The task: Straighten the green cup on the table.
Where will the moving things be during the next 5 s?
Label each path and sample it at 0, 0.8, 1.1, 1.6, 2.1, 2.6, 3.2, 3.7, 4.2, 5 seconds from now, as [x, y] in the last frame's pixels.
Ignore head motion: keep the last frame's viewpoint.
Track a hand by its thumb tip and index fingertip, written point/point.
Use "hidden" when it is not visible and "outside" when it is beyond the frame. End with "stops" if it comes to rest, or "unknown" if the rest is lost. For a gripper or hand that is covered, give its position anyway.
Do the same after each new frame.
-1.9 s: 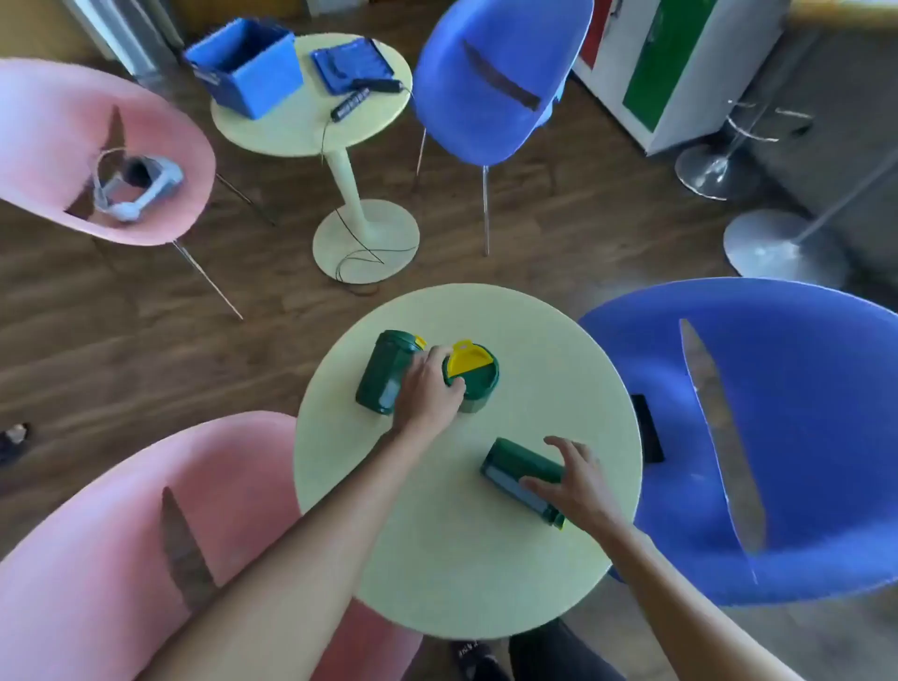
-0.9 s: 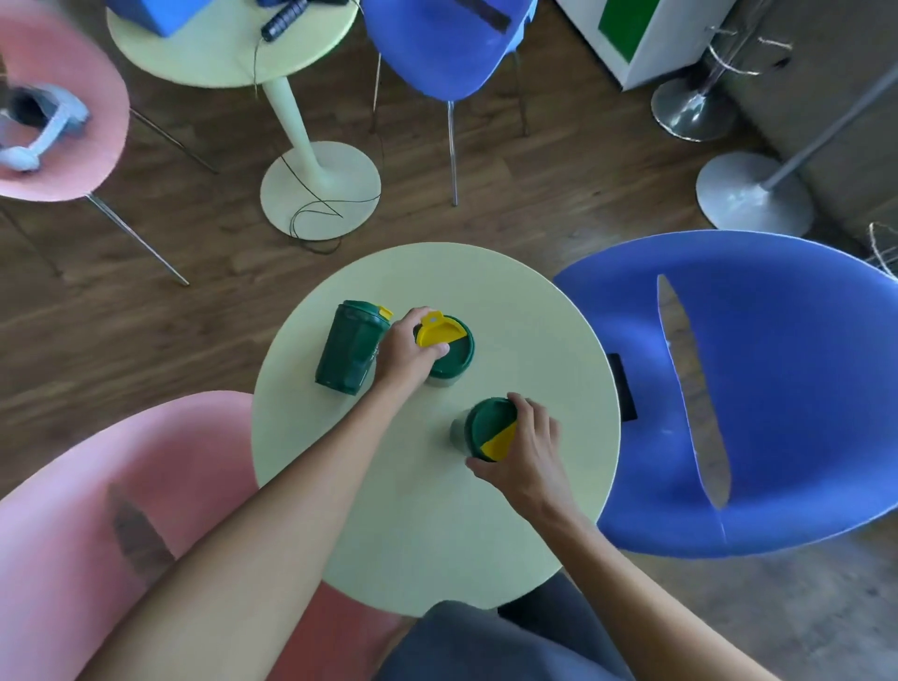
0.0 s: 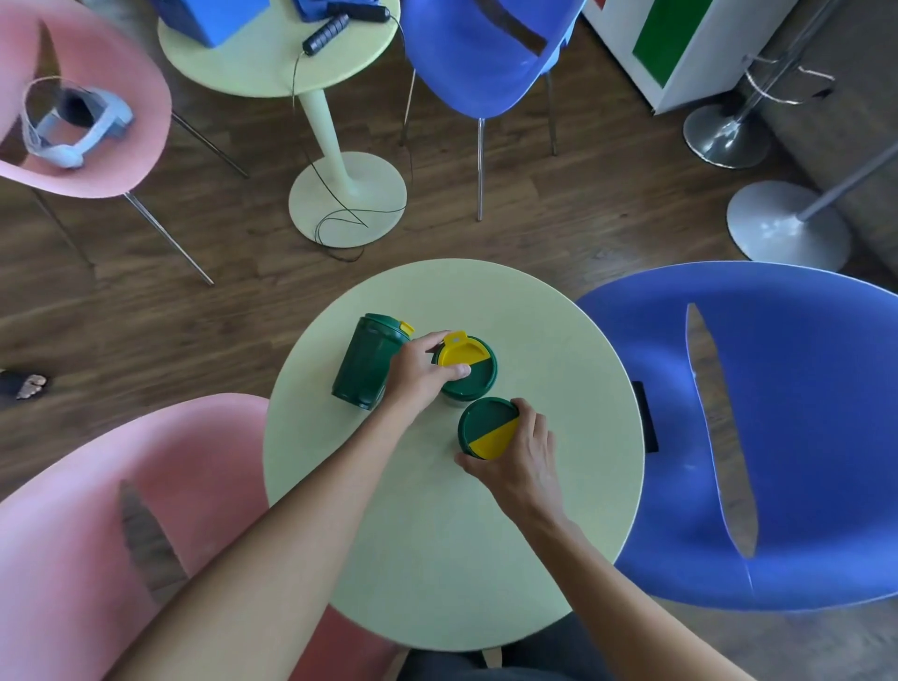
green cup with yellow lid flap: [488, 428] [479, 438] [479, 439] [481, 441] [481, 440] [480, 440] [480, 442] [479, 443] [483, 436] [513, 486]
green cup with yellow lid flap: [369, 361] [369, 361] [369, 361] [377, 358] [384, 374] [389, 401] [398, 407] [415, 423] [419, 423] [429, 445]
left hand: [468, 371]/[455, 335] [469, 370]/[453, 335] [467, 358]/[451, 333] [399, 370]/[354, 340] [413, 407]/[362, 351] [421, 429]/[366, 371] [429, 431]/[366, 376] [422, 459]/[402, 381] [423, 460]/[407, 381] [664, 382]/[671, 371]
right hand: [458, 455]/[511, 398] [442, 462]/[503, 411] [442, 452]/[505, 410] [474, 435]/[508, 420] [473, 435]/[505, 418] [473, 436]/[507, 419] [472, 435]/[504, 421] [472, 436]/[504, 426] [478, 426]/[508, 419] [749, 424]/[725, 410]

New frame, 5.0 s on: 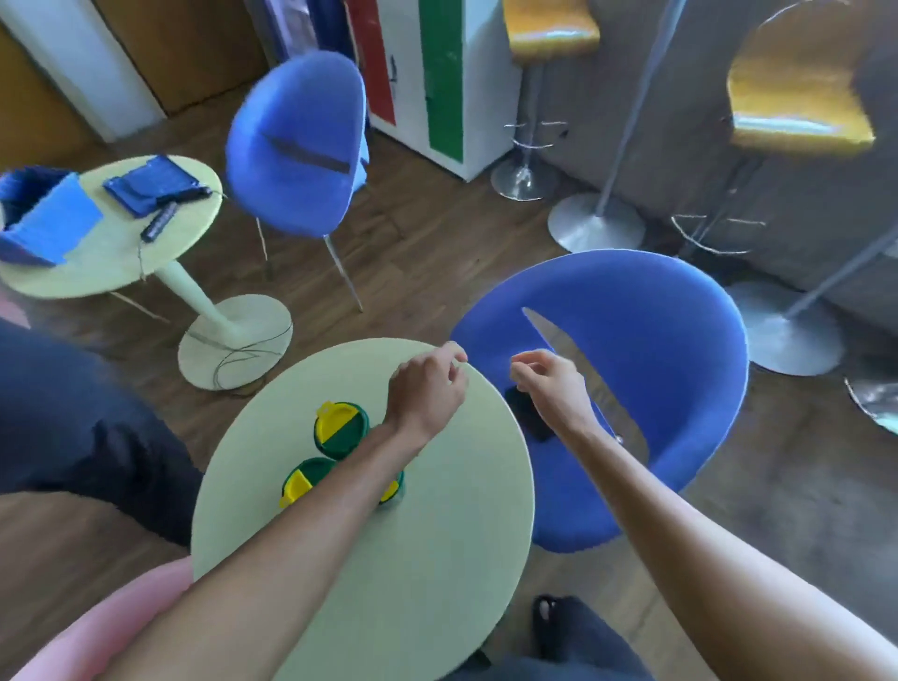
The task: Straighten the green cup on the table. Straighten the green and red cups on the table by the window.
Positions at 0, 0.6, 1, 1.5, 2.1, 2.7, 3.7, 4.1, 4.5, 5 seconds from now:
left hand: [456, 366]/[463, 357] outside outside outside outside outside outside outside outside outside
right hand: [517, 369]/[506, 367] outside outside outside outside outside outside outside outside outside

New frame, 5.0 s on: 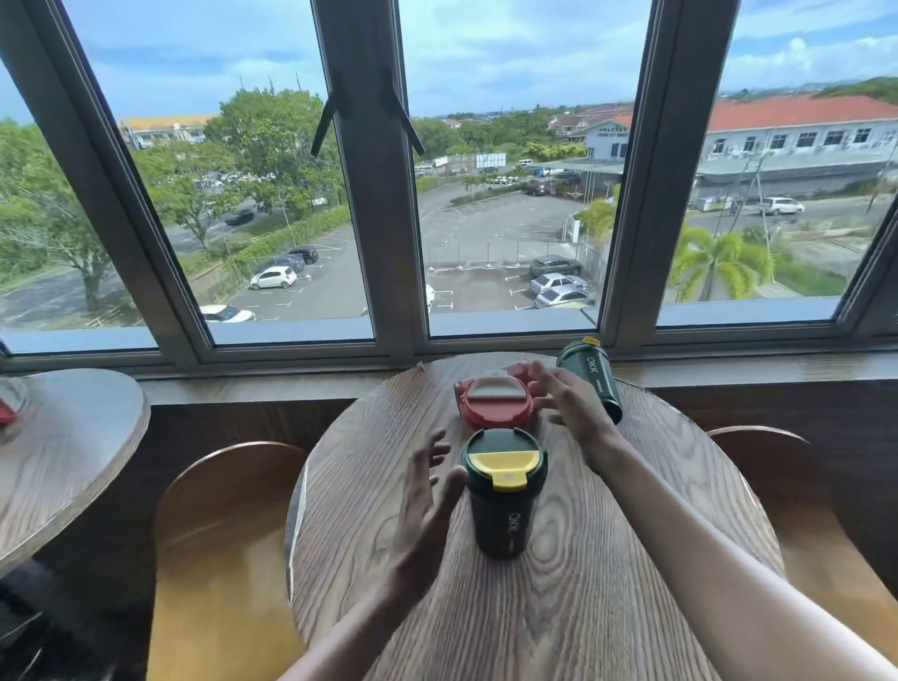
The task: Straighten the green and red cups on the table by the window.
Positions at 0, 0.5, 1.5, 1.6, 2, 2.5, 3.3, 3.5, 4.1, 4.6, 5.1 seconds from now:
green cup with yellow lid flap: [592, 378] [589, 384] [590, 495] [591, 497] [590, 503] stops
red cup with grey lid flap: [516, 375] [516, 375] [516, 375] [516, 375] [516, 375] [516, 375] [558, 393] [572, 402] [569, 410] [573, 413] [553, 430]
left hand: [468, 470]/[451, 430] [518, 430]/[506, 393] [549, 468]/[526, 445] [548, 467]/[527, 446] [548, 458]/[528, 446] [505, 406]/[503, 394] [507, 407]/[505, 400] [508, 407]/[503, 401] [511, 407]/[503, 401] [509, 407]/[501, 400] [415, 380]/[416, 378]
right hand: [528, 367]/[523, 377] [567, 375]/[612, 377] [544, 534]/[613, 479] [548, 537]/[616, 482] [595, 534]/[622, 465] [551, 387]/[559, 373] [538, 394]/[561, 344] [545, 411]/[567, 356] [562, 404]/[559, 392] [565, 411]/[562, 400] [456, 352]/[466, 338]

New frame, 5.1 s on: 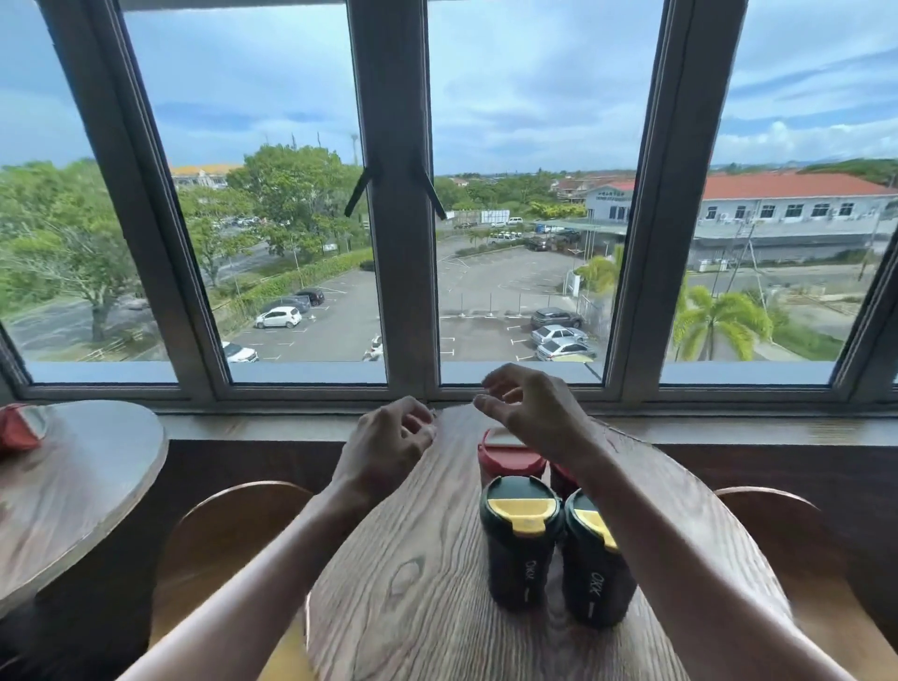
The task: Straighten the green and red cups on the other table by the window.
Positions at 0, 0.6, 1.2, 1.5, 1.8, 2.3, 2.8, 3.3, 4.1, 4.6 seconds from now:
left hand: [433, 427]/[433, 425] outside outside outside outside outside outside outside outside outside
right hand: [473, 402]/[482, 388] outside outside outside outside outside outside outside outside outside

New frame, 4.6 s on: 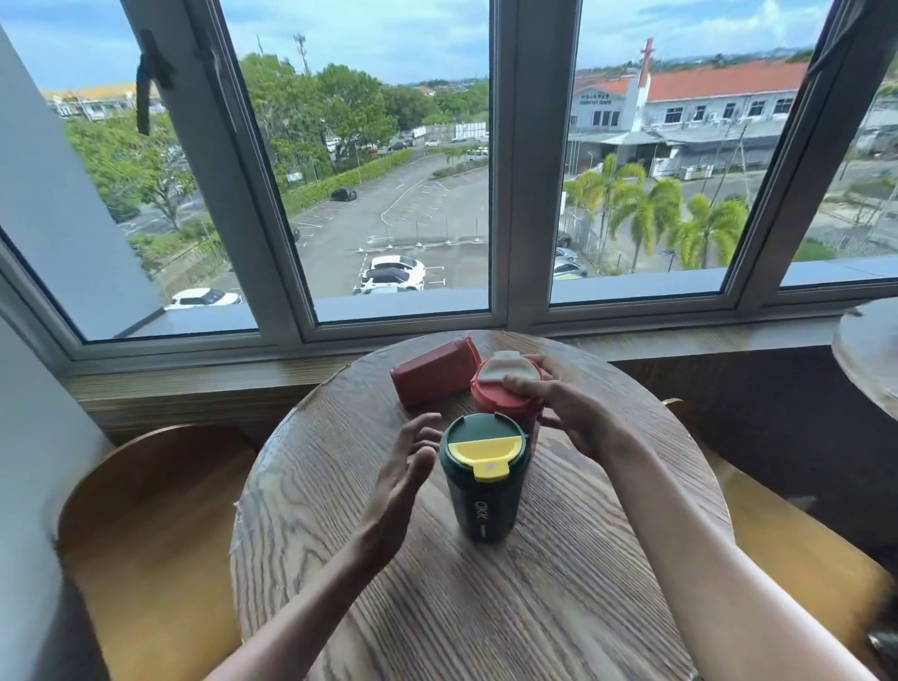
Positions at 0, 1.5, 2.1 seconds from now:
red cup with grey lid flap: [435, 372] [422, 404] [439, 410]
left hand: [435, 447]/[444, 419] [402, 358]/[414, 360] [441, 391]/[443, 377]

